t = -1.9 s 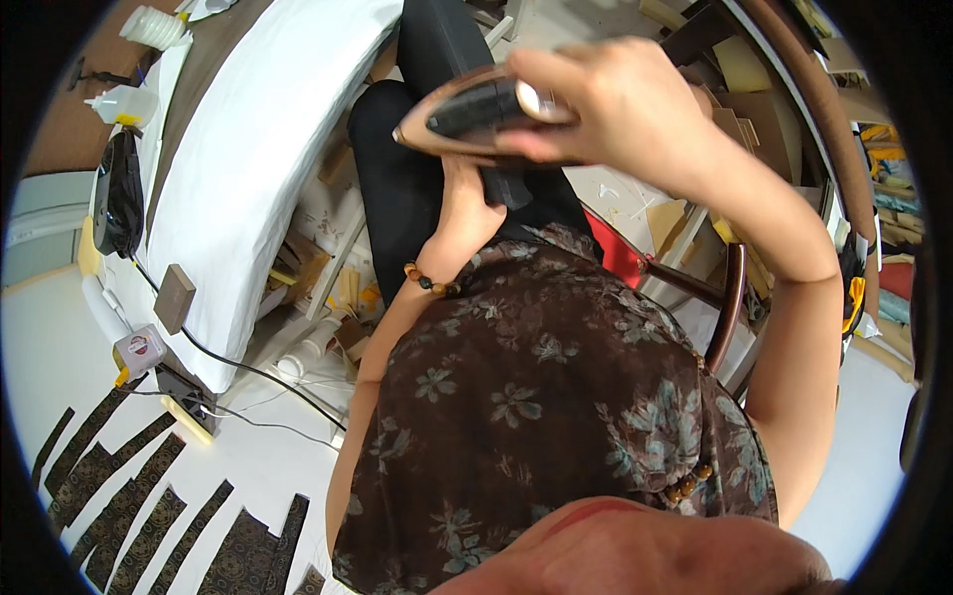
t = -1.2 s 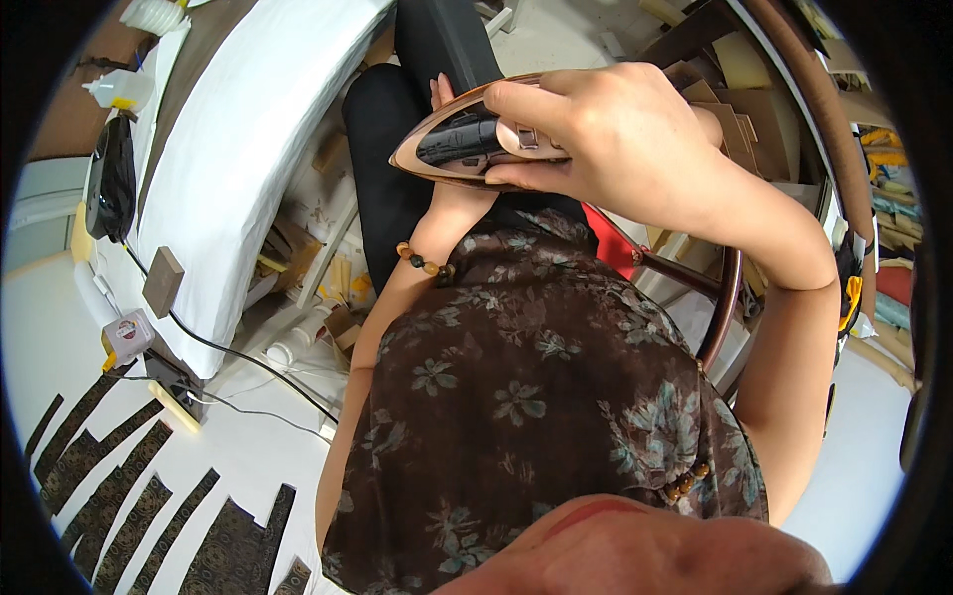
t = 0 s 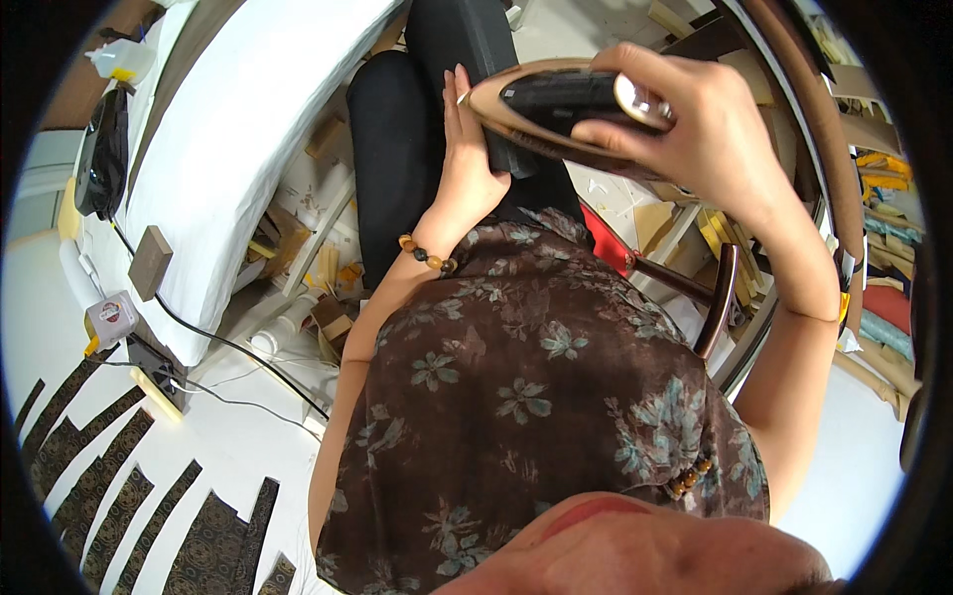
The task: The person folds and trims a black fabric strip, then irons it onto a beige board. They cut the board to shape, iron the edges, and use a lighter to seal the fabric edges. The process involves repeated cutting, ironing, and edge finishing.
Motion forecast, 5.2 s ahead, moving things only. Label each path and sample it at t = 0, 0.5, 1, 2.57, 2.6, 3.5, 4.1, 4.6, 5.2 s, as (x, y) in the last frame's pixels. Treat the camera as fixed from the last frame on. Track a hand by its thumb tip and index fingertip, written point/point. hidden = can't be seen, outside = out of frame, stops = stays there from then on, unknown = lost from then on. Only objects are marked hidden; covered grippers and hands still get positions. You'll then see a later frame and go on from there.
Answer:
black and copper iron: (566, 113) (504, 43) outside (73, 146) (70, 144) (76, 147) (71, 130) stops
beige board with black fabric edging: (484, 52) (479, 96) (467, 51) (140, 300) (139, 292) outside outside outside outside
left hand: (514, 149)/(474, 72) (514, 162)/(456, 82) (496, 147)/(446, 83) (140, 414)/(131, 415) (141, 419)/(132, 419) (66, 141)/(53, 171) unknown
right hand: (602, 126)/(620, 81) (521, 19)/outside unknown

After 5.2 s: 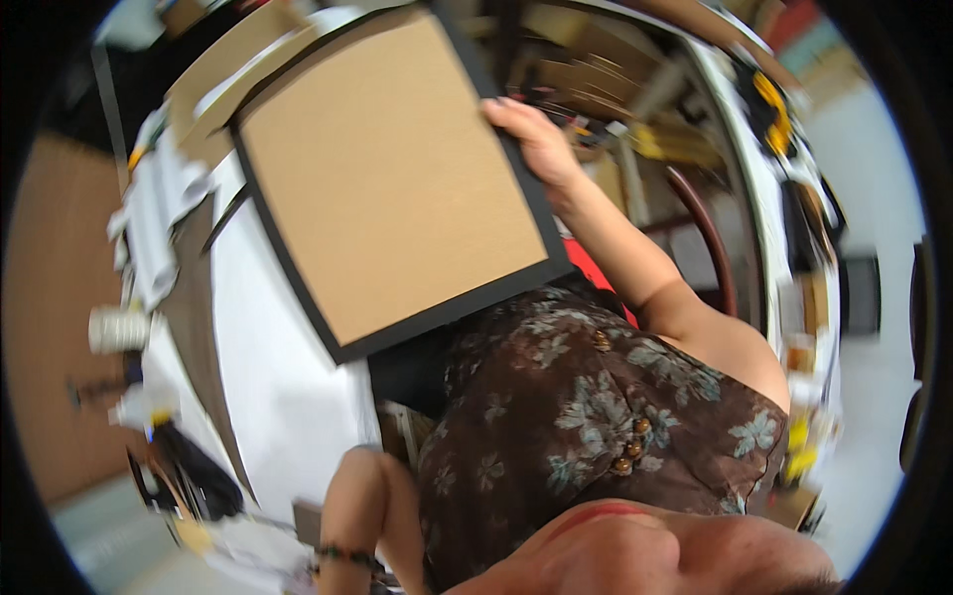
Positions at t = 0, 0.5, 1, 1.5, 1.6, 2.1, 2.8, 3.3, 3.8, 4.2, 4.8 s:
beige board with black fabric edging: (395, 178) (293, 338) (280, 467) (317, 513) (329, 515) (352, 536) (354, 539) (355, 540) (355, 539) (367, 539) (388, 544)
large black scissors: (226, 219) (235, 210) (245, 201) (257, 196) (280, 192) (391, 265) (389, 276) (388, 275) (390, 274) (393, 267) (379, 258)
left hand: (232, 481)/(216, 471) (316, 466)/(277, 502) (318, 568)/(309, 570) outside outside outside outside outside outside outside outside
right hand: (486, 106)/(463, 112) (344, 187)/(323, 217) (257, 195)/(258, 193) (286, 207)/(278, 191) (317, 227)/(305, 210) (444, 321)/(406, 300) (441, 336)/(403, 318) (441, 336)/(401, 316) (440, 335)/(401, 313) (448, 315)/(409, 305) (433, 299)/(399, 285)

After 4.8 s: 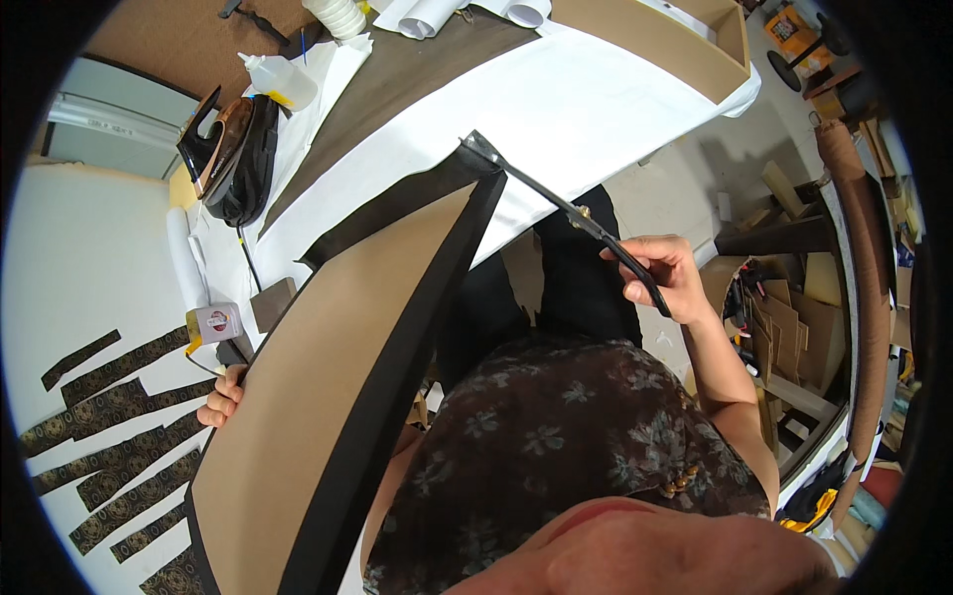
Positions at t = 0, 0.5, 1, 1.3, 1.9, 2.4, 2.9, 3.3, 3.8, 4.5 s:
large black scissors: (582, 219) (618, 242) (597, 238) (590, 225) (589, 221) (591, 224) (589, 221) (589, 222) (587, 221) (563, 129)
right hand: (623, 292)/(608, 255) (660, 312)/(640, 275) (643, 305)/(629, 274) (636, 289)/(622, 260) (639, 283)/(624, 255) (643, 284)/(626, 256) (639, 282)/(624, 254) (639, 283)/(625, 254) (634, 281)/(623, 255) (572, 200)/(567, 200)

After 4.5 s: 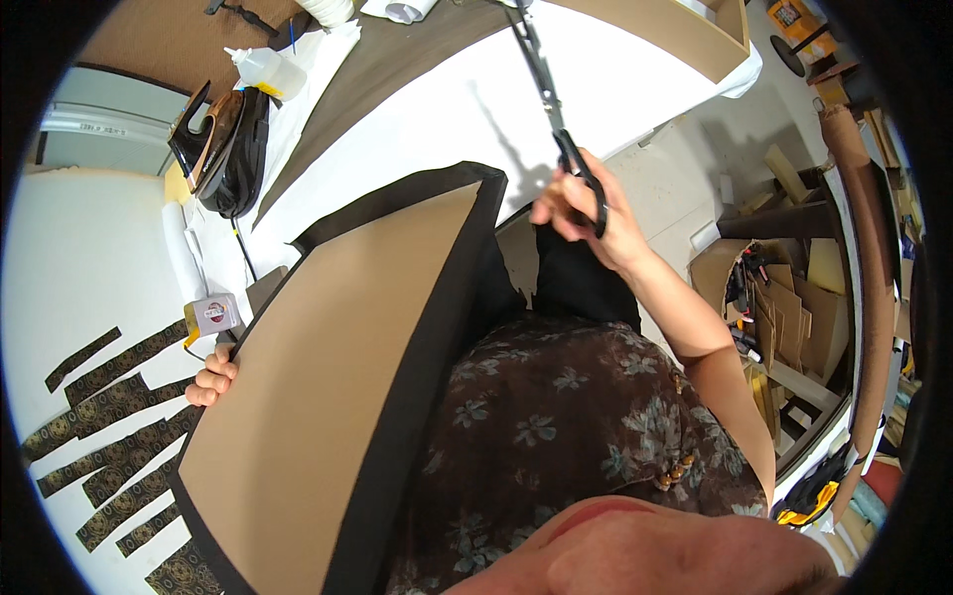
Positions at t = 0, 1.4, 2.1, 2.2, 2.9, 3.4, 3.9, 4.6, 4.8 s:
beige board with black fabric edging: (328, 372) (414, 195) (414, 195) (414, 195) (414, 195) (417, 201) (339, 182) (218, 309) (220, 322)
large black scissors: (551, 107) (526, 178) (482, 221) (475, 220) (574, 100) (589, 102) (591, 82) (551, 172) (547, 169)
black fabric scrap: (520, 7) (431, 145) (344, 258) (333, 274) (278, 374) (278, 374) hidden hidden hidden
left hand: (214, 414)/(217, 399) (315, 235)/(303, 219) (275, 353)/(274, 354) (269, 374)/(268, 376) (395, 350)/(396, 345) (445, 252)/(454, 231) (353, 294)/(338, 261) (267, 397)/(233, 376) (262, 404)/(226, 384)
right hand: (562, 179)/(558, 180) (577, 225)/(575, 195) (541, 252)/(523, 225) (535, 251)/(517, 224) (574, 170)/(585, 157) (585, 159)/(591, 153) (595, 124)/(579, 130) (592, 241)/(576, 218) (590, 237)/(576, 211)

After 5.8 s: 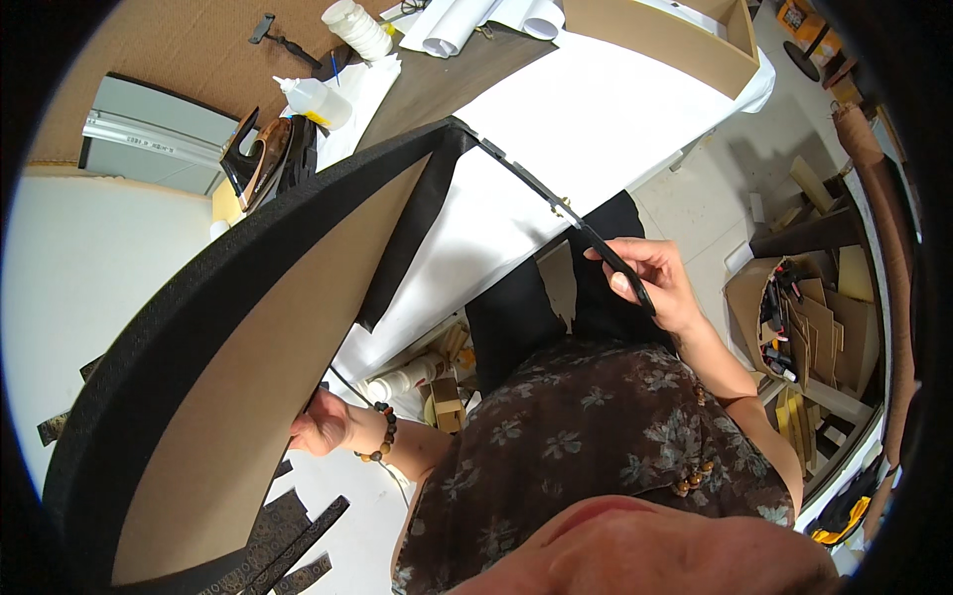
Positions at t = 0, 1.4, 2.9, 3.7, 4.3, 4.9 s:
beige board with black fabric edging: (256, 350) (255, 355) (274, 349) (269, 350) (272, 351) (275, 361)
left hand: (289, 430)/(262, 409) (292, 422)/(275, 413) (278, 439)/(263, 432) (274, 448)/(253, 434) stops
right hand: (608, 280)/(592, 253) (605, 279)/(590, 253) (613, 291)/(600, 261) stops

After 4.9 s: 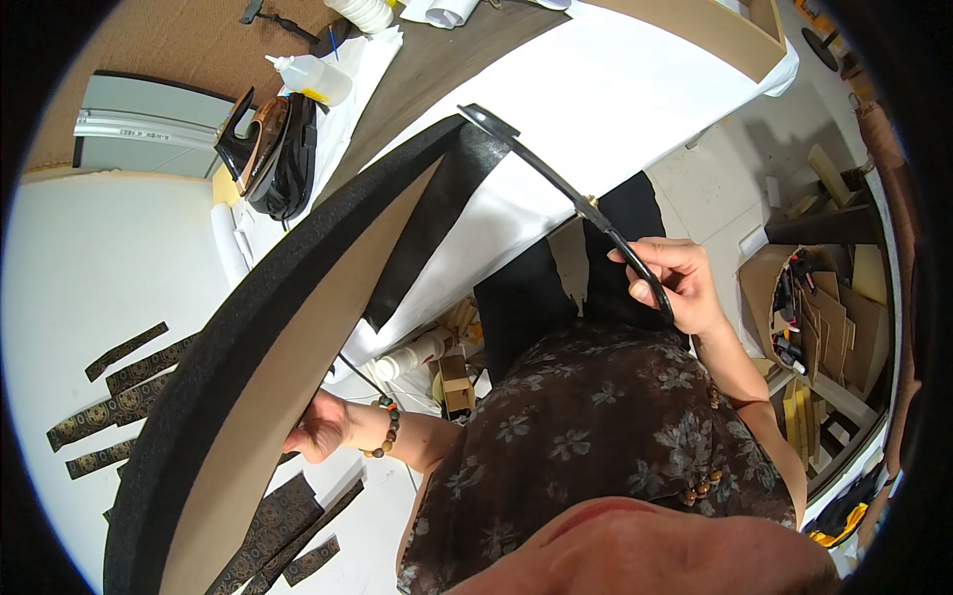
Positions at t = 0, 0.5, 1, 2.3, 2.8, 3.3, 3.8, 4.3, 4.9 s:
beige board with black fabric edging: (276, 354) (280, 355) (281, 356) (304, 306) (289, 285) (361, 221) (428, 225) (439, 212) (439, 212)
large black scissors: (587, 208) (592, 211) (591, 212) (630, 174) (628, 179) (641, 166) (551, 225) (524, 273) (546, 227)
black fabric scrap: hidden hidden hidden (560, 76) (556, 82) (566, 70) (450, 197) (421, 287) hidden
left hand: (278, 444)/(252, 431) (277, 446)/(255, 435) (281, 444)/(258, 436) (299, 332)/(296, 298) (307, 319)/(305, 285) (355, 293)/(360, 270) (411, 276)/(417, 266) (405, 300)/(395, 288) (336, 372)/(332, 368)
right hand: (629, 290)/(616, 251) (638, 292)/(622, 254) (632, 294)/(620, 247) (647, 262)/(656, 225) (644, 263)/(654, 223) (657, 252)/(669, 211) (605, 277)/(598, 245) (595, 302)/(571, 274) (606, 268)/(592, 239)

